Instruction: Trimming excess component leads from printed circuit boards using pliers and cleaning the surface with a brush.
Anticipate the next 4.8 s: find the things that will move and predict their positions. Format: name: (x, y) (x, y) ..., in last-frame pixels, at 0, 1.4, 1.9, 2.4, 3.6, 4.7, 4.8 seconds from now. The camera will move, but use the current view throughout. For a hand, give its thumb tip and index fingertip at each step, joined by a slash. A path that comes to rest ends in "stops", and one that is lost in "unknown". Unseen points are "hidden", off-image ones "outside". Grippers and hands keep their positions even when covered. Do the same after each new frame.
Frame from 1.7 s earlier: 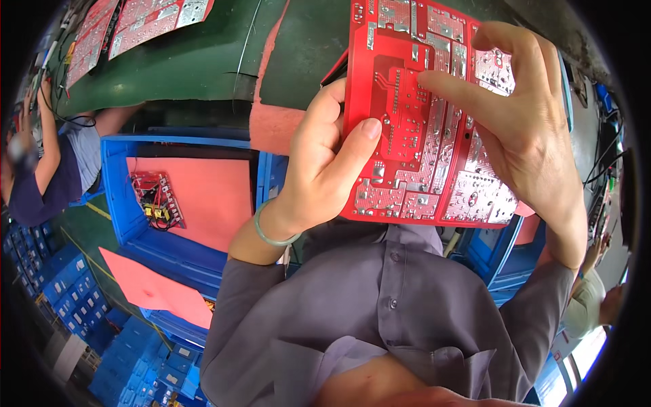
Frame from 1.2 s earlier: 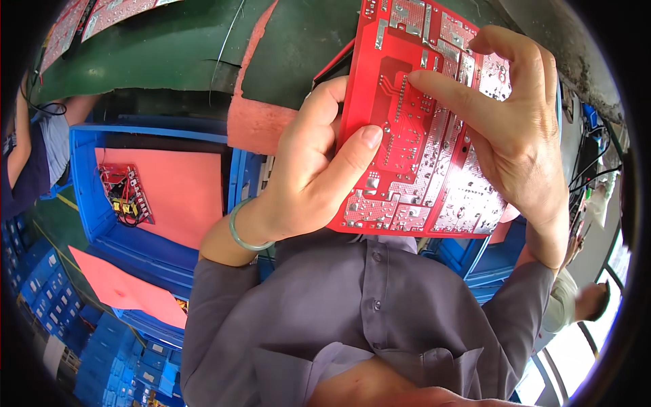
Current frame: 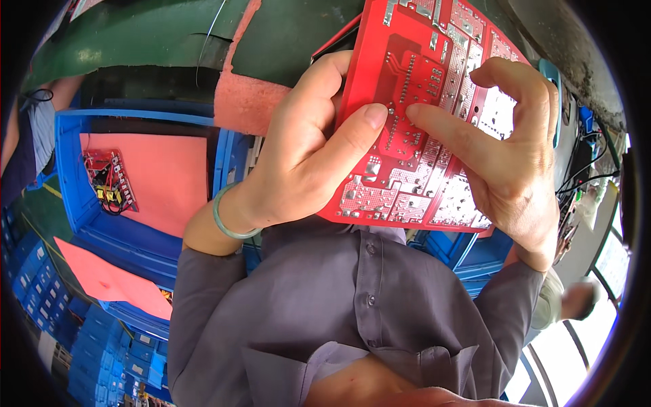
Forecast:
right hand: (460, 145)/(429, 111) (484, 145)/(453, 107) (479, 144)/(452, 110) (479, 142)/(450, 107) (481, 143)/(449, 105) (471, 130)/(432, 90) (473, 141)/(437, 105)

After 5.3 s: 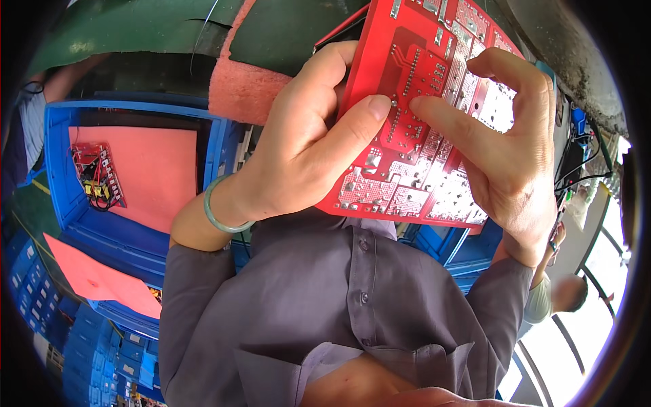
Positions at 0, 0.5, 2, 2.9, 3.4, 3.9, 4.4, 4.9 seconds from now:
red printed circuit board: (434, 112) (441, 112) (434, 114) (438, 117) (438, 118) (439, 122) stops
black-handled cutting pliers: hidden hidden hidden hidden hidden (528, 166) (541, 180) (460, 132)
left hand: (384, 104)/(395, 57) (388, 104)/(397, 58) (383, 102)/(393, 57) (386, 104)/(395, 56) (380, 100)/(388, 54) (397, 91)/(360, 13) (404, 74)/outside (381, 53)/outside
right hand: (467, 137)/(433, 103) (467, 137)/(433, 103) (468, 162)/(443, 123) (469, 153)/(441, 112) (523, 149)/(503, 98) (520, 174)/(540, 159) (534, 191)/(544, 180) (495, 179)/(497, 127)

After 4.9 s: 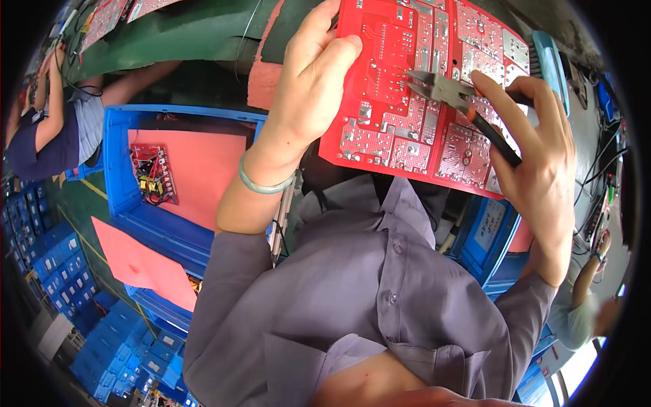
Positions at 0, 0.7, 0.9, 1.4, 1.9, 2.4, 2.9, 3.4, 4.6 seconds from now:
red printed circuit board: (432, 90) (432, 91) (427, 89) (433, 77) (428, 84) (424, 88) (419, 91) (416, 96) (412, 84)
black-handled cutting pliers: (460, 98) (452, 86) (484, 77) (557, 158) (563, 159) (574, 160) stops
light blue scrub brush: (550, 69) (550, 69) (550, 69) (550, 69) (550, 64) (519, 29) (502, 49) (578, 170) (355, 76)
left hand: (363, 36)/outside (365, 39)/outside (345, 37)/(346, 2) (347, 34)/(352, 2) (322, 27)/(340, 10) (302, 13)/(349, 14) (331, 16)/(352, 23) (330, 13)/(349, 16) (266, 3)/outside
right hand: (512, 146)/(489, 82) (510, 123)/(471, 71) (520, 119)/(501, 67) (553, 168)/(566, 149) (544, 78)/(557, 49) (484, 53)/(486, 12) (471, 83)/(480, 43) (545, 128)/(566, 99) (405, 102)/(378, 36)

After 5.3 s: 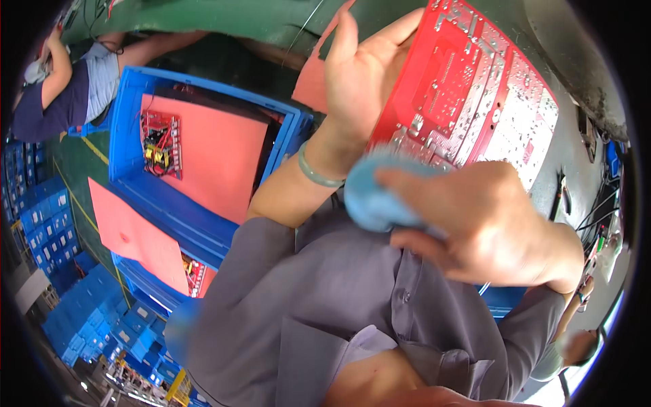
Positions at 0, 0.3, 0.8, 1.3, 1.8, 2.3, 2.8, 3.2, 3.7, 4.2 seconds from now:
red printed circuit board: (470, 107) (475, 113) (472, 113) (467, 114) (465, 108) (465, 120) (470, 116) (466, 120) (468, 125) (472, 132)
light blue scrub brush: (399, 198) (494, 38) (535, 48) (579, 148) (575, 157) (528, 62) (446, 194) (481, 218) (581, 161) (568, 154)
left hand: (335, 8)/(449, 9) (398, 25)/(447, 18) (418, 86)/(427, 18) (411, 95)/(419, 16) (413, 74)/(413, 11) (423, 75)/(428, 19) (426, 75)/(435, 19) (415, 69)/(425, 11) (414, 75)/(432, 14) (445, 87)/(448, 15)
right hand: (429, 216)/(406, 153) (490, 66)/(493, 18) (516, 66)/(527, 43) (562, 150)/(583, 135) (558, 165)/(577, 130) (523, 73)/(525, 51) (448, 214)/(449, 168) (465, 239)/(477, 195) (560, 155)/(586, 136) (558, 151)/(577, 135)

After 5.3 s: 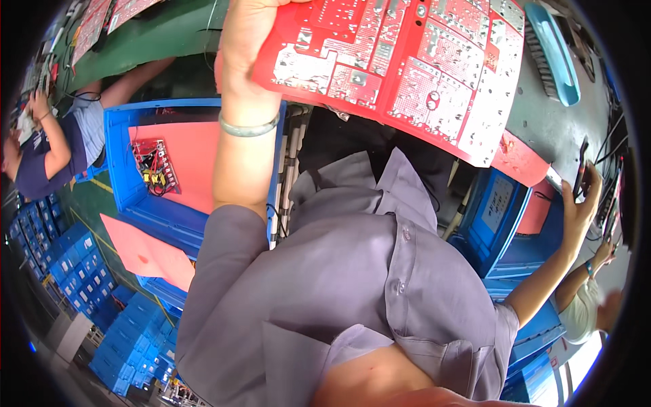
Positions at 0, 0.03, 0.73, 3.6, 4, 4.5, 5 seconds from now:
black-handled cutting pliers: (582, 173) (582, 176) (487, 107) (482, 120) (480, 155) (521, 152) (481, 128)
right hand: (571, 175)/(588, 158) (569, 177)/(589, 159) (533, 121)/(512, 74) (541, 140)/(511, 89) (518, 167)/(502, 129) (548, 171)/(547, 128) (533, 147)/(517, 100)

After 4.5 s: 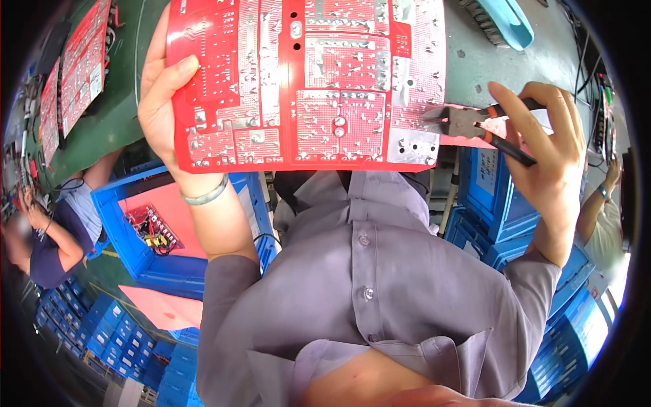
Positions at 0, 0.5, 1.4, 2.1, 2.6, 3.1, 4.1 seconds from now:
red printed circuit board: (305, 69) (305, 78) (301, 81) (299, 83) (293, 90) (295, 87) (300, 83)
black-handled cutting pliers: (480, 123) (420, 118) (414, 118) (414, 115) (420, 112) (426, 107) (434, 113)
left hand: (185, 61)/(195, 1) (201, 54)/outside (206, 60)/outside (199, 55)/outside (198, 58)/outside (203, 57)/outside (200, 52)/outside
right hand: (519, 131)/(500, 88) (491, 114)/(449, 73) (483, 119)/(443, 71) (494, 123)/(436, 72) (520, 114)/(433, 53) (515, 117)/(432, 64) (495, 117)/(448, 68)

